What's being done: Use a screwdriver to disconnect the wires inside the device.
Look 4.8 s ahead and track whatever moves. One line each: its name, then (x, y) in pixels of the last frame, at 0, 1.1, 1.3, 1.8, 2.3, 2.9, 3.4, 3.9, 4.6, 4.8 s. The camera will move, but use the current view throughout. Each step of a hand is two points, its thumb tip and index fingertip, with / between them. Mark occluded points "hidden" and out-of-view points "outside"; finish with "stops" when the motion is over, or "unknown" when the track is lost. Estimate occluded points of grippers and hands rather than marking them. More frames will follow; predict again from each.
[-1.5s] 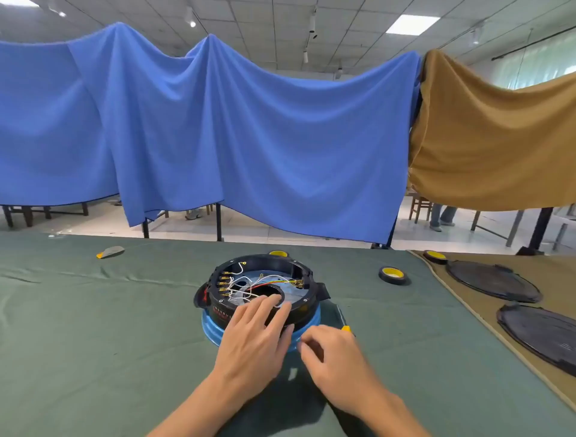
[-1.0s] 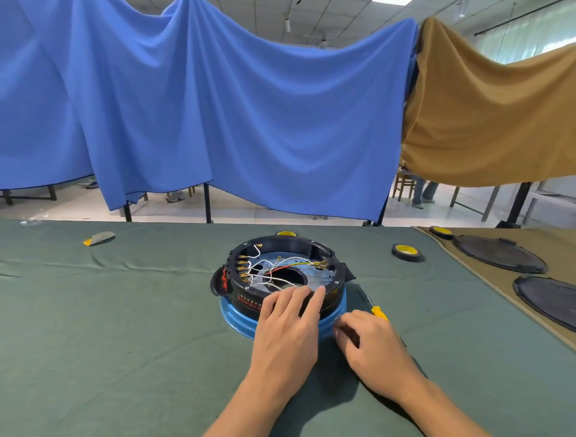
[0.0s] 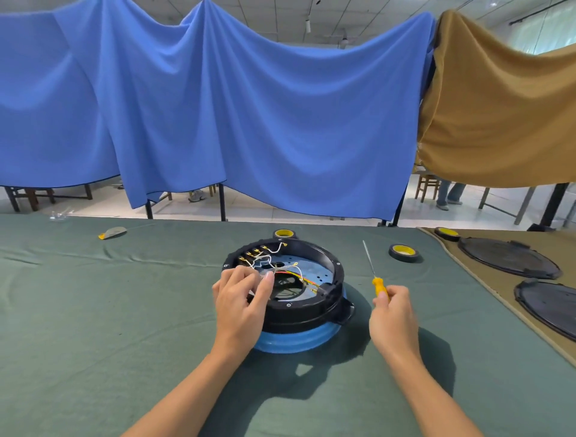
round black and blue appliance: (288, 293) (304, 307) (290, 303) (288, 298) (286, 302) (287, 295) (286, 289) (290, 293) (289, 302) (294, 307)
yellow-handled screwdriver: (378, 283) (367, 273) (354, 282) (380, 269) (377, 281) (374, 250) (370, 260) (363, 256) stops
left hand: (271, 272)/(266, 301) (276, 271)/(278, 249) (312, 280)/(308, 281) (352, 314)/(346, 287) (340, 310)/(330, 294) (337, 299)/(321, 288) (335, 295)/(318, 286) (313, 269)/(284, 240) (313, 277)/(286, 247) (316, 275)/(280, 243)
right hand: (383, 290)/(379, 294) (363, 276)/(378, 253) (350, 283)/(361, 272) (375, 262)/(366, 287) (372, 275)/(361, 286) (365, 252)/(371, 249) (356, 251)/(356, 257) (353, 248)/(350, 252) (362, 249)/(367, 255) (359, 248)/(362, 252)

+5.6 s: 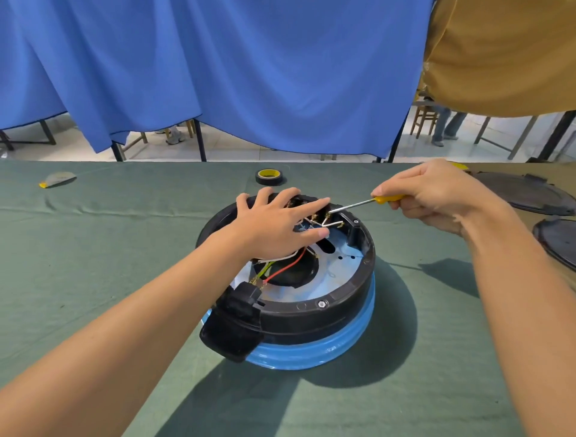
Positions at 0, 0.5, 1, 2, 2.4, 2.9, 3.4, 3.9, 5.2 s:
yellow-handled screwdriver: (377, 199) (371, 213) (372, 201) (368, 192) (379, 205) (369, 196) (359, 205) (338, 227) (408, 229)
short white wire with brass terminals: (331, 224) (331, 224) (331, 224) (331, 224) (331, 224) (331, 224) (331, 224) (329, 251) (399, 245)
left hand: (327, 227)/(327, 194) (319, 216)/(321, 195) (319, 215)/(321, 195) (318, 215)/(321, 194) (317, 214)/(320, 193) (316, 214)/(320, 193) (318, 217)/(320, 193) (306, 221)/(317, 190) (306, 223)/(316, 190)
right hand: (374, 196)/(378, 202) (362, 213)/(352, 213) (368, 203)/(355, 205) (365, 195)/(351, 199) (370, 206)/(352, 204) (363, 198)/(350, 202) (333, 227)/(348, 228) (330, 243)/(338, 230) (395, 251)/(405, 255)

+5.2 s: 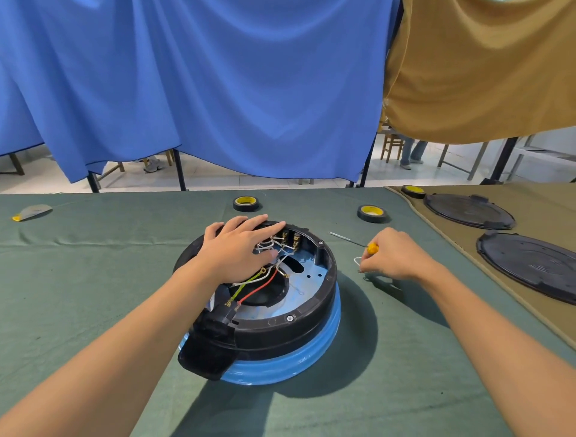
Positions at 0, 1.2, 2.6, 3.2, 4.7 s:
yellow-handled screwdriver: (368, 247) (324, 230) (317, 207) (315, 221) (306, 215)
left hand: (277, 245)/(285, 215) (280, 238)/(280, 222) (276, 243)/(279, 220) (283, 254)/(279, 221) (284, 260)/(278, 221)
right hand: (358, 267)/(367, 270) (318, 232)/(313, 234) (311, 214)/(303, 216) (319, 216)/(302, 221) (315, 206)/(298, 219)

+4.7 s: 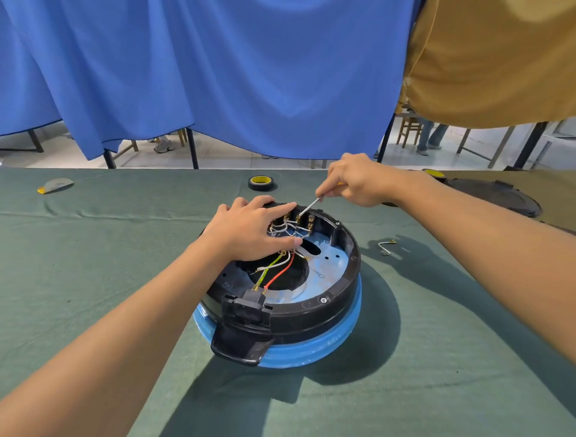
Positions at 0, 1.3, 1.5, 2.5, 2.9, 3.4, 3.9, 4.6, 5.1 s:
yellow-handled screwdriver: (324, 195) (335, 209) (328, 206) (309, 203) (317, 200) (311, 210) (303, 201) (315, 218) (286, 233)
second white wire with brass terminals: hidden hidden hidden (288, 232) (288, 232) (288, 232) (288, 232) (289, 233) (281, 241)
left hand: (302, 238)/(296, 199) (303, 238)/(281, 194) (304, 240)/(275, 199) (295, 250)/(273, 200) (294, 249)/(273, 199) (295, 249)/(272, 200) (293, 250)/(273, 199) (291, 253)/(274, 197) (268, 214)/(271, 199)
right hand: (333, 185)/(316, 199) (334, 214)/(320, 206) (339, 209)/(326, 200) (318, 193)/(294, 195) (321, 196)/(305, 204) (324, 201)/(308, 209) (317, 189)/(292, 199) (298, 232)/(290, 225) (276, 241)/(279, 235)

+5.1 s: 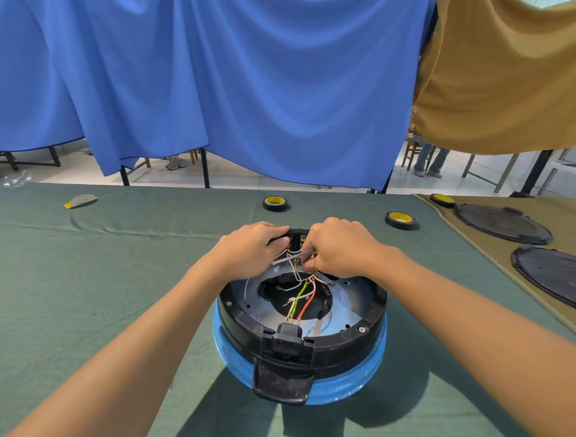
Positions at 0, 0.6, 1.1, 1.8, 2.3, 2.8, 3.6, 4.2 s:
yellow-handled screwdriver: (304, 254) (307, 259) (312, 242) (428, 266) (434, 273) (439, 271) (341, 240) (332, 234)
second white wire with brass terminals: (299, 262) (296, 262) (297, 256) (412, 271) (421, 280) stops
left hand: (288, 235)/(290, 221) (286, 237)/(291, 221) (287, 239)/(292, 221) (296, 240)/(291, 225) (365, 276)/(344, 230) (354, 250)/(329, 224) (302, 262)/(282, 219) (302, 259)/(290, 220)
right hand: (295, 261)/(298, 256) (295, 268)/(299, 265) (301, 250)/(300, 256) (415, 262)/(412, 264) (426, 269)/(420, 268) (431, 270)/(422, 251) (332, 238)/(324, 232) (323, 229)/(310, 230)

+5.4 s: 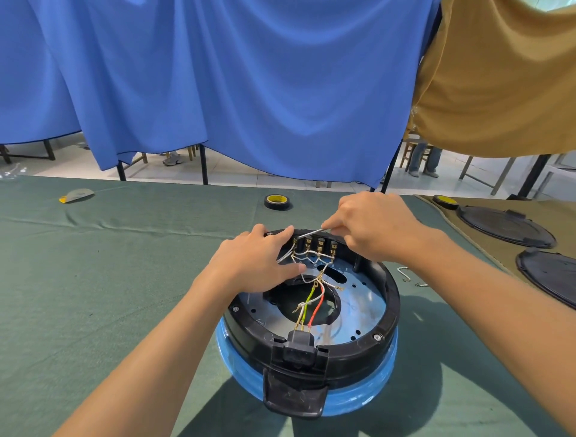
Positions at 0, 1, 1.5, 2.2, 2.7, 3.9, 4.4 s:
yellow-handled screwdriver: (328, 228) (321, 233) (322, 215) (331, 220) (324, 227) (318, 220) (323, 227)
right hand: (334, 220)/(317, 228) (332, 230)/(326, 238) (327, 213)/(309, 223) (331, 214)/(309, 218) (338, 217)/(317, 225) (336, 210)/(310, 222) (334, 219)/(308, 222)

